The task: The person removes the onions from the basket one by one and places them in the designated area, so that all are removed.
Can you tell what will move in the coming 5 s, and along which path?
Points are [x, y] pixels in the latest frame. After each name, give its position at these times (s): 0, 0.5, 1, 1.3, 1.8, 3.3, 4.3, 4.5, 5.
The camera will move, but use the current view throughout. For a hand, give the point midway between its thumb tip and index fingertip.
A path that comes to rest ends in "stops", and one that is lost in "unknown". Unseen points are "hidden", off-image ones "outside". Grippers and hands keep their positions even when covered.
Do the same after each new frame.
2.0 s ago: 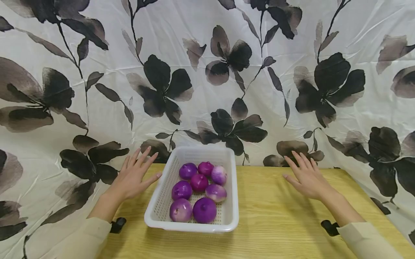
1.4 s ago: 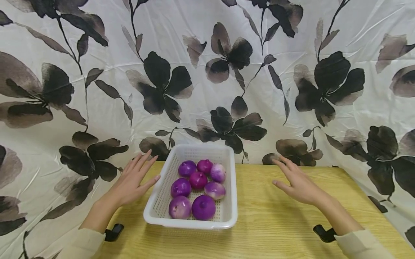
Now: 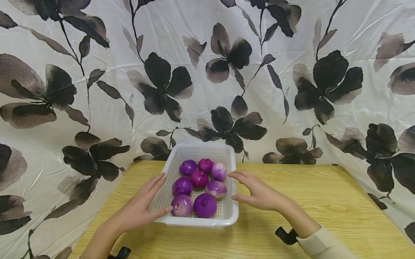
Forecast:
large deep purple onion: [205, 206] [205, 206] [205, 206] [203, 208] [202, 208] [228, 176] [244, 166] [247, 166] [248, 167]
right hand: [223, 184] [207, 197] [196, 203] [196, 210] [195, 211] [221, 175] [236, 165] [239, 165] [242, 167]

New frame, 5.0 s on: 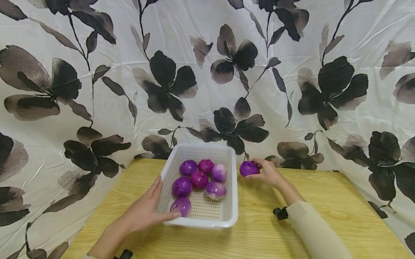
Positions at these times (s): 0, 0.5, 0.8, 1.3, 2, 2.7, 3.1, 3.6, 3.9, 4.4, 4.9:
right hand: [243, 169] [241, 170] [241, 169] [242, 170] [248, 172] [243, 178] [235, 183] [219, 189] [207, 193] [190, 198] [181, 202]

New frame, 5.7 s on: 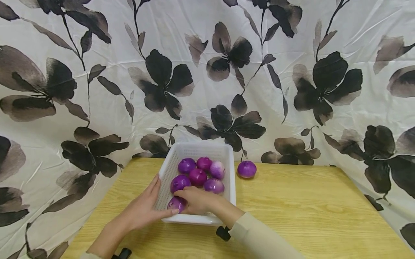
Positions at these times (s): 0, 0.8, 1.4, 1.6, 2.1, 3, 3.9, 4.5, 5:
pale purple and white onion: [178, 204] [178, 202] [190, 194] [195, 191] [207, 184] [229, 174] [255, 168] [264, 166] [268, 168]
right hand: [171, 203] [172, 199] [185, 191] [190, 188] [201, 182] [224, 173] [250, 166] [258, 164] [262, 166]

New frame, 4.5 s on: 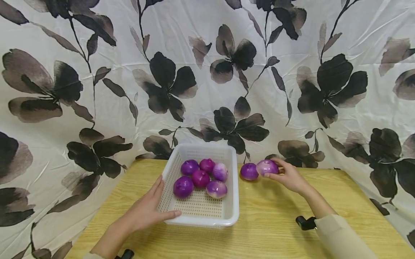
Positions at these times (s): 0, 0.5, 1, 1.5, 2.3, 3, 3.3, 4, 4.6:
right hand: [262, 166] [265, 169] [266, 169] [268, 169] [270, 168] [271, 173] [264, 176] [236, 183] [215, 182]

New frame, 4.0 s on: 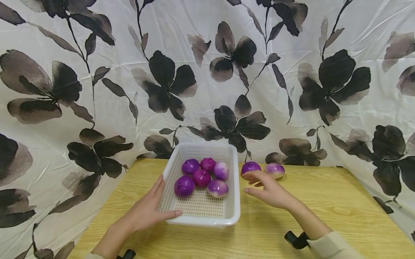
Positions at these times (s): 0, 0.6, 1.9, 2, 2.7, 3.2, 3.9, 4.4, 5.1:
glossy purple and cream onion: [218, 189] [218, 189] [196, 203] [196, 203] [192, 202] [198, 190] [216, 177] [228, 173] [242, 171]
right hand: [237, 182] [216, 181] [189, 201] [188, 201] [184, 201] [191, 189] [208, 177] [219, 172] [233, 171]

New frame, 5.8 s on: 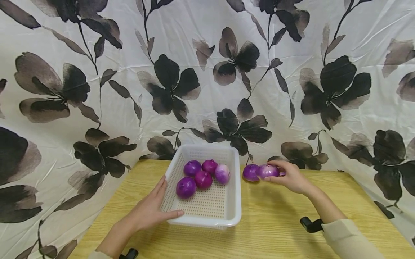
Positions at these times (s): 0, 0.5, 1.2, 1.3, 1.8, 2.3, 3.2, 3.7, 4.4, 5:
glossy purple and cream onion: [268, 172] [282, 170] [301, 167] [301, 168] [299, 173] [298, 173] [300, 175] [302, 178] stops
right hand: [260, 171] [275, 167] [293, 164] [293, 166] [293, 170] [293, 170] [297, 169] [290, 163] [267, 165] [242, 167]

